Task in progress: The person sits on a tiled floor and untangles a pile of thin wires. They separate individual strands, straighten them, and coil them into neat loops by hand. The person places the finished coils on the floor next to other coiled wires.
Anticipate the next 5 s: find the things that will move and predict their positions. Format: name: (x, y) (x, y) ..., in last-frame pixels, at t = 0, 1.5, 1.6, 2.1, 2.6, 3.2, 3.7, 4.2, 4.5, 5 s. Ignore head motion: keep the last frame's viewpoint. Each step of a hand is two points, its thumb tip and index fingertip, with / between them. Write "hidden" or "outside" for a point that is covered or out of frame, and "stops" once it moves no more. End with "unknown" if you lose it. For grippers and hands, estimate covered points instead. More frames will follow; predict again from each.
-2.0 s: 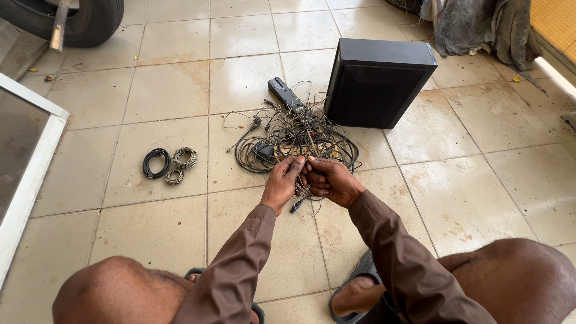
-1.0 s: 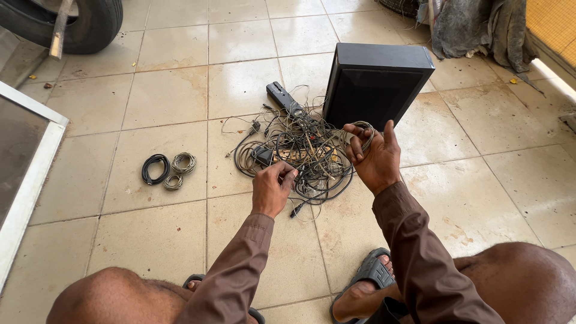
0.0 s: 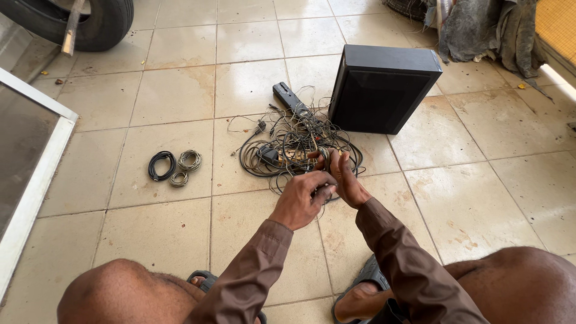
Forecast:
thin grey-beige wire coil: (324, 160) (311, 184) (313, 184) (314, 182) (313, 186) (310, 185) (262, 156) (258, 160) (303, 188) (316, 205)
left hand: (335, 190)/(333, 187) (315, 174)/(307, 174) (315, 172)/(308, 173) (306, 167)/(304, 170) (305, 170)/(311, 179) (308, 167)/(315, 185) (238, 145)/(253, 155) (230, 142)/(243, 156) (297, 168)/(302, 187) (317, 187)/(330, 203)
right hand: (351, 155)/(315, 160) (322, 165)/(312, 179) (320, 164)/(312, 179) (317, 159)/(313, 169) (315, 170)/(314, 179) (320, 177)/(320, 167) (298, 199)/(292, 201) (339, 170)/(337, 177) (364, 152)/(359, 158) (345, 150)/(335, 156)

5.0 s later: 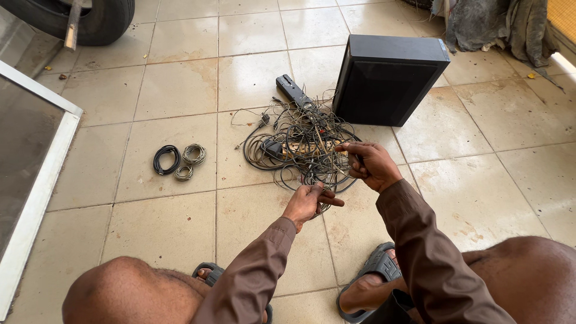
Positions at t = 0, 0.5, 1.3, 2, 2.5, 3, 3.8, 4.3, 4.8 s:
thin grey-beige wire coil: (320, 198) (299, 181) (275, 158) (283, 170) (314, 190) (299, 180) (281, 157) (310, 170) (306, 169)
left hand: (320, 180)/(334, 196) (293, 167)/(311, 169) (261, 141)/(283, 135) (278, 151)/(299, 159) (314, 177)/(327, 185) (294, 165)/(311, 163) (266, 143)/(287, 138) (293, 152)/(310, 159) (289, 151)/(304, 159)
right hand: (348, 143)/(338, 149) (310, 188)/(294, 182) (323, 180)/(320, 186) (343, 170)/(351, 176) (353, 147)/(347, 155) (314, 184)/(300, 179) (310, 189)/(301, 191) (324, 162)/(317, 164) (322, 159)/(313, 171)

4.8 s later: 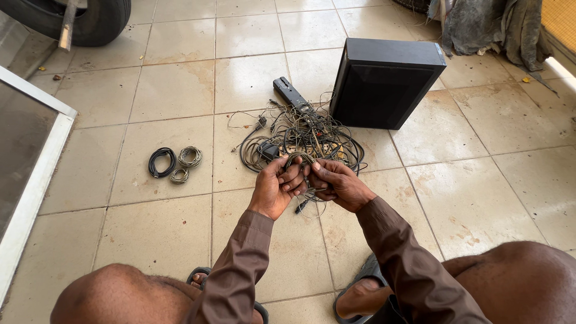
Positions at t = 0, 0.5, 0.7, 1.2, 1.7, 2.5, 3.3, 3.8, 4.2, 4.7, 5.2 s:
thin grey-beige wire coil: (301, 172) (306, 174) (308, 176) (310, 179) (294, 171) (259, 167) (320, 208) (299, 191) (285, 182) (285, 165) (188, 143)
left hand: (284, 154)/(298, 163) (295, 152)/(296, 174) (297, 156)/(301, 175) (298, 156)/(297, 176) (275, 148)/(277, 170) (248, 141)/(251, 161) (319, 188)/(335, 207) (286, 170)/(304, 179) (278, 160)/(298, 160) (268, 146)/(292, 148) (159, 124)/(191, 121)
right hand: (317, 162)/(308, 175) (320, 157)/(314, 170) (320, 156)/(314, 171) (319, 161)/(315, 175) (324, 185)/(324, 190) (331, 186)/(338, 193) (344, 151)/(337, 160) (308, 199)/(295, 192) (305, 216)/(286, 202) (325, 184)/(325, 189) (347, 187)/(348, 195)

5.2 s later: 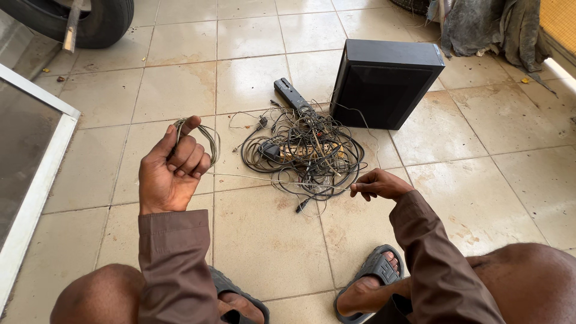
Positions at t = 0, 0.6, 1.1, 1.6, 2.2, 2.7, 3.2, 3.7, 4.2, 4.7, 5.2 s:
thin grey-beige wire coil: (196, 144) (305, 180) (309, 179) (313, 179) (322, 188) (322, 185) (279, 165) (308, 180) (306, 181) (325, 197) (293, 185)
left hand: (169, 125)/(200, 122) (292, 158)/(305, 171) (297, 160)/(294, 178) (303, 159)/(315, 175) (311, 168)/(326, 183) (305, 165)/(316, 179) (253, 148)/(269, 161) (297, 161)/(307, 178) (290, 161)/(299, 178) (324, 189)/(340, 202) (286, 168)/(307, 172)
right hand: (351, 189)/(353, 196) (321, 176)/(307, 169) (324, 170)/(320, 177) (329, 162)/(326, 177) (333, 164)/(332, 179) (329, 163)/(320, 172) (322, 188)/(318, 192) (339, 181)/(347, 184) (342, 180)/(351, 187) (332, 177)/(333, 187) (311, 209)/(293, 195)

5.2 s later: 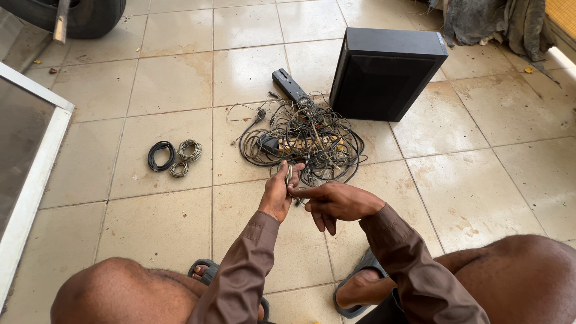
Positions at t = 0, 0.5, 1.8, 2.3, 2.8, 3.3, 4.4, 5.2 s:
thin grey-beige wire coil: (289, 180) (272, 166) (308, 186) (291, 173) (285, 164) (235, 141) (276, 153) (283, 155)
left hand: (282, 162)/(303, 167) (254, 145)/(278, 141) (300, 167)/(313, 194) (279, 157)/(304, 160) (263, 148)/(287, 144) (204, 127)/(231, 121) (254, 136)/(283, 133) (258, 137)/(289, 135)
right hand: (307, 204)/(289, 190) (308, 204)/(292, 195) (321, 185)/(315, 183) (303, 203)/(288, 188) (319, 199)/(301, 191) (334, 180)/(327, 185) (360, 142)/(354, 137) (313, 173)/(312, 173)

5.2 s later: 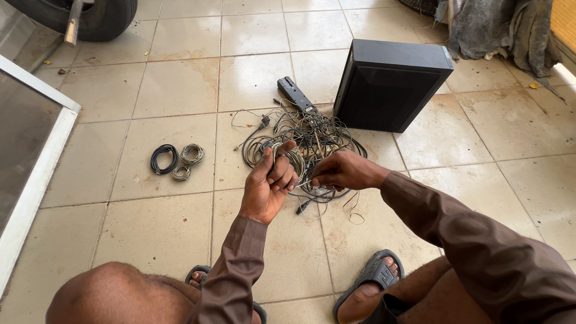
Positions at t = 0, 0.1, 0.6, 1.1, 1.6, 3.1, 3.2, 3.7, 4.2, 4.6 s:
thin grey-beige wire coil: (287, 165) (290, 166) (309, 179) (310, 180) (289, 174) (302, 178) (301, 180) (310, 188) (303, 182) (296, 178)
left hand: (263, 147)/(294, 146) (270, 148)/(299, 151) (302, 162)/(324, 176) (308, 168)/(314, 189) (279, 160)/(300, 158) (289, 155)/(317, 163) (293, 157)/(320, 167) (307, 169)/(330, 182) (299, 167)/(310, 182) (287, 165)/(308, 161)
right hand: (317, 184)/(315, 184) (321, 179)/(321, 181) (316, 157)/(324, 164) (315, 150)/(313, 163) (302, 188)/(293, 183) (329, 161)/(344, 158) (329, 161)/(343, 156) (329, 154)/(338, 160) (323, 168)/(307, 168) (310, 183)/(304, 180)

